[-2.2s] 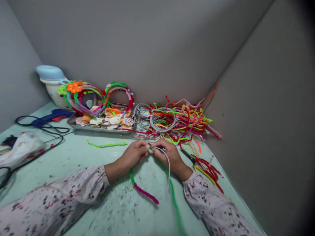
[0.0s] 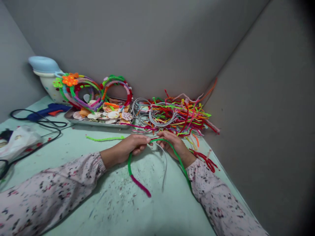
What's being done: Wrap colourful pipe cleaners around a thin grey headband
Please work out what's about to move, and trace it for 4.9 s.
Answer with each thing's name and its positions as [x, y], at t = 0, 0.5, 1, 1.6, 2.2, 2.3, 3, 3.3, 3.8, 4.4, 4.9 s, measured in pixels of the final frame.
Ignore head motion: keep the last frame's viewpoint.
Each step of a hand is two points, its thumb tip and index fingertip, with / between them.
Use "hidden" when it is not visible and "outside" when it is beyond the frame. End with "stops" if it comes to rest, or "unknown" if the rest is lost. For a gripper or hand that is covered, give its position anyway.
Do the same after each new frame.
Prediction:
thin grey headband, partly wrapped in green and magenta: [149, 142] [146, 135] [147, 136] stops
long green pipe cleaner: [177, 155] [176, 144] [169, 123] [165, 124] [181, 131] [180, 130] [183, 135] [181, 136] [184, 149] [175, 166] [185, 156]
left hand: [151, 139]/[145, 146] [146, 135]/[145, 137] [148, 136]/[145, 140] [148, 137]/[147, 138] stops
right hand: [164, 134]/[158, 135] [157, 140]/[155, 139] [163, 136]/[156, 135] [157, 139]/[154, 137] [156, 139]/[152, 136] [156, 139]/[152, 136] [156, 138]/[152, 136] [156, 138]/[152, 136] [155, 137]/[151, 136] [156, 138]/[152, 136] [157, 139]/[152, 137]

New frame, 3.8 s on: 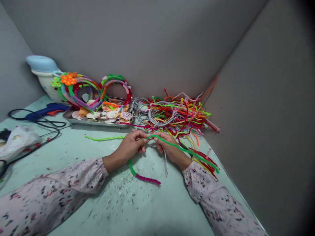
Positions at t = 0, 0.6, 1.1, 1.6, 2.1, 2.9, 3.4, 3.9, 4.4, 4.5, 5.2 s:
long green pipe cleaner: [183, 150] [174, 167] [183, 157] [182, 162] [170, 172] [168, 176] [168, 176] [168, 174] [168, 174] [168, 175] [167, 172]
left hand: [149, 140]/[148, 138] [149, 140]/[149, 138] [149, 136]/[148, 139] [151, 137]/[146, 143] [150, 139]/[147, 144] [150, 141]/[148, 145] [148, 142]/[148, 144] [148, 141]/[148, 143] stops

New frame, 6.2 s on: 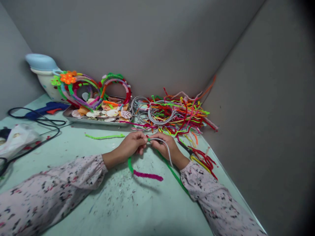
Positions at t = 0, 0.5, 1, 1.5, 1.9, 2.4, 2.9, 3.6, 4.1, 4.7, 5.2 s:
thin grey headband, partly wrapped in green and magenta: [148, 140] [148, 141] [148, 142] [147, 137] [141, 127] [149, 137] stops
long green pipe cleaner: [171, 168] [173, 169] [175, 168] [175, 166] [165, 126] [161, 127] [159, 128] [159, 127] [164, 124] [166, 126] [157, 105]
left hand: [149, 140]/[146, 142] [148, 141]/[146, 142] [148, 143]/[145, 142] [147, 137]/[147, 139] [143, 130]/[142, 130] [149, 138]/[150, 138] [149, 137]/[149, 139] [149, 139]/[149, 138] stops
right hand: [152, 142]/[149, 140] [152, 143]/[148, 141] [154, 142]/[149, 141] [155, 139]/[152, 135] [166, 130]/[167, 124] [155, 138]/[153, 137] [155, 140]/[153, 140] [155, 140]/[153, 141] [155, 138]/[155, 141] [154, 139]/[152, 139] [153, 141]/[150, 138]

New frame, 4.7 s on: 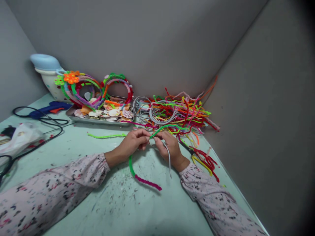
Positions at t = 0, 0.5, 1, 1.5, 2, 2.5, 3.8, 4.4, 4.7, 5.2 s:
long green pipe cleaner: [168, 126] [159, 105] [166, 106] [167, 113] [146, 182] [155, 188] [158, 178] [157, 169] [158, 167] [158, 165]
left hand: [151, 138]/[150, 137] [151, 139]/[151, 138] [151, 139]/[150, 140] [151, 139]/[149, 142] stops

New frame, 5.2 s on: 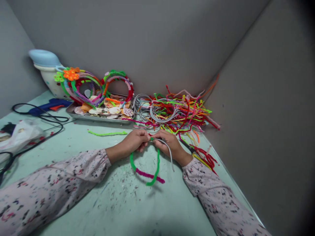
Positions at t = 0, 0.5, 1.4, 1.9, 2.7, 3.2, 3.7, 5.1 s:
thin grey headband, partly wrapped in green and magenta: [150, 139] [150, 139] [151, 138] [151, 136] [142, 124] [149, 131] [152, 134] [151, 136]
long green pipe cleaner: [158, 163] [160, 161] [173, 159] [173, 158] [173, 122] [171, 129] [172, 130] [172, 127]
left hand: [151, 138]/[149, 141] [150, 139]/[148, 141] [152, 139]/[150, 141] [152, 135]/[146, 140] [142, 125]/[143, 127] [150, 131]/[147, 135] [153, 134]/[150, 138] [152, 135]/[148, 141]
right hand: [155, 141]/[150, 139] [156, 142]/[150, 140] [156, 139]/[153, 137] [154, 139]/[153, 135] [169, 128]/[166, 126] [166, 128]/[156, 133] [160, 132]/[155, 133] [155, 137]/[152, 139]

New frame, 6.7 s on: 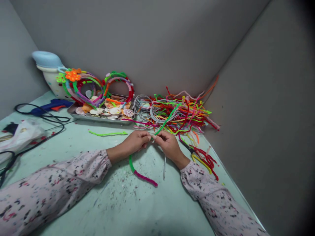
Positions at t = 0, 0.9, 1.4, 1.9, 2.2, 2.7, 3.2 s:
long green pipe cleaner: [168, 119] [179, 136] [179, 162] [183, 156] [183, 155] [171, 170] [165, 175]

